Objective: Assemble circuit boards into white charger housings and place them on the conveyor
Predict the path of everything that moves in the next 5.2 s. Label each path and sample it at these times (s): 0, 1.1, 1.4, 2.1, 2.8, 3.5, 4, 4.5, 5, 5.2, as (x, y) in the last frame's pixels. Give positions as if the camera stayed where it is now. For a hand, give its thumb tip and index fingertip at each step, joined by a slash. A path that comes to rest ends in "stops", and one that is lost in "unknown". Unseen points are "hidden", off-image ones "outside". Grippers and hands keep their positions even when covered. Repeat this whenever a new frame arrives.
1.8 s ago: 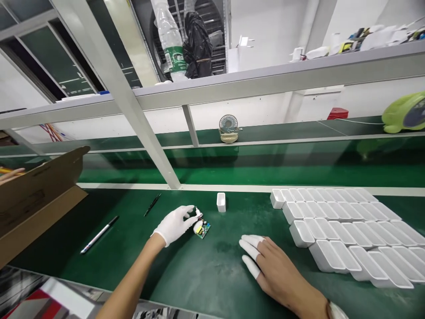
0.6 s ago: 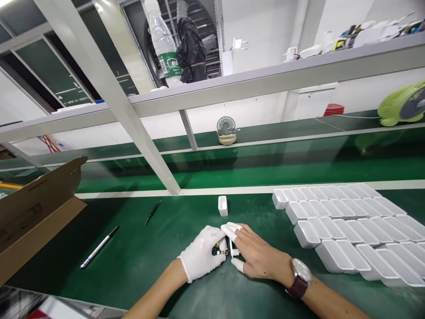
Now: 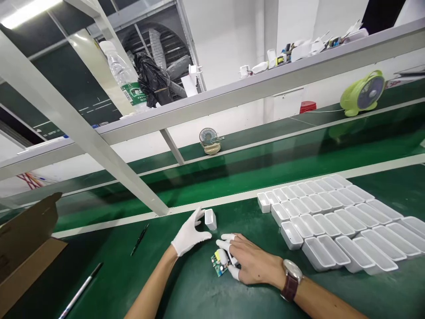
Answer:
green circuit board with white plug cap: (222, 261) (223, 240) (221, 240) (222, 240) (222, 239) (226, 240) (225, 236) (220, 245) stops
white charger housing: (211, 220) (209, 240) (211, 241) (210, 242) (211, 241) (209, 242) (203, 232) stops
left hand: (210, 233)/(202, 206) (215, 246)/(214, 227) (218, 248)/(215, 228) (218, 249)/(216, 228) (221, 251)/(218, 229) (222, 252)/(218, 230) (220, 258)/(207, 219) (218, 268)/(211, 226) (216, 262)/(217, 233) (217, 261)/(217, 234)
right hand: (233, 267)/(217, 244) (235, 249)/(222, 232) (234, 248)/(221, 230) (235, 249)/(222, 229) (235, 247)/(220, 229) (235, 249)/(226, 226) (234, 243)/(227, 224) (232, 256)/(225, 234) stops

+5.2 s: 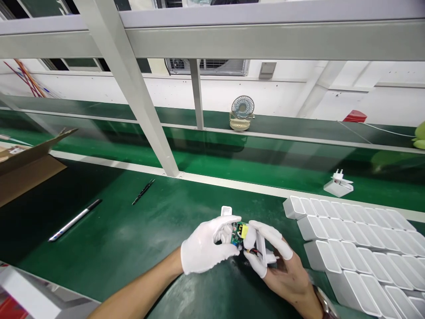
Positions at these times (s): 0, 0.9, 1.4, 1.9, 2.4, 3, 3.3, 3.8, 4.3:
green circuit board with white plug cap: (245, 237) (246, 226) (244, 227) (243, 228) (243, 228) (235, 226) (229, 218) (227, 219) (231, 218)
white charger housing: (226, 213) (228, 220) (230, 224) (231, 227) (233, 227) (237, 230) (236, 228) (234, 230) (229, 231)
left hand: (236, 250)/(239, 220) (228, 226)/(230, 206) (228, 229)/(235, 209) (229, 230)/(237, 211) (233, 230)/(239, 212) (237, 241)/(241, 227) (236, 227)/(232, 205) (233, 233)/(233, 207) (217, 210)/(221, 196)
right hand: (254, 253)/(259, 231) (256, 242)/(257, 222) (256, 243)/(253, 219) (257, 245)/(251, 220) (258, 245)/(252, 221) (255, 239)/(252, 221) (248, 244)/(240, 227) (245, 247)/(237, 231) (242, 241)/(233, 230)

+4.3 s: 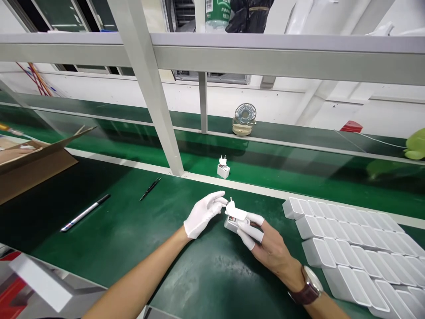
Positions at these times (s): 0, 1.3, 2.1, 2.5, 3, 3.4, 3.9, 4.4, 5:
green circuit board with white plug cap: (235, 213) (241, 218) (234, 217) (236, 215) (238, 217) (237, 217) (238, 217) (237, 217) (226, 185)
white charger housing: (234, 223) (243, 223) (236, 224) (239, 225) (241, 225) (240, 226) (241, 226) (239, 225) (227, 191)
left hand: (223, 204)/(226, 194) (243, 238)/(241, 210) (242, 234)/(238, 222) (242, 235)/(237, 221) (243, 235)/(235, 220) (244, 235)/(235, 221) (244, 234)/(237, 222) (243, 234)/(235, 221) (224, 192)/(219, 187)
right hand: (245, 234)/(237, 223) (252, 219)/(243, 222) (242, 235)/(243, 219) (244, 237)/(242, 222) (245, 236)/(243, 227) (244, 237)/(241, 223) (245, 236)/(243, 223) (244, 236)/(240, 222) (234, 259)/(227, 251)

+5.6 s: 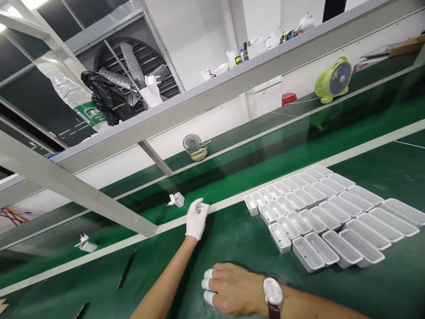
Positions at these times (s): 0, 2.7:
left hand: (206, 205)/(202, 198) (209, 247)/(204, 222)

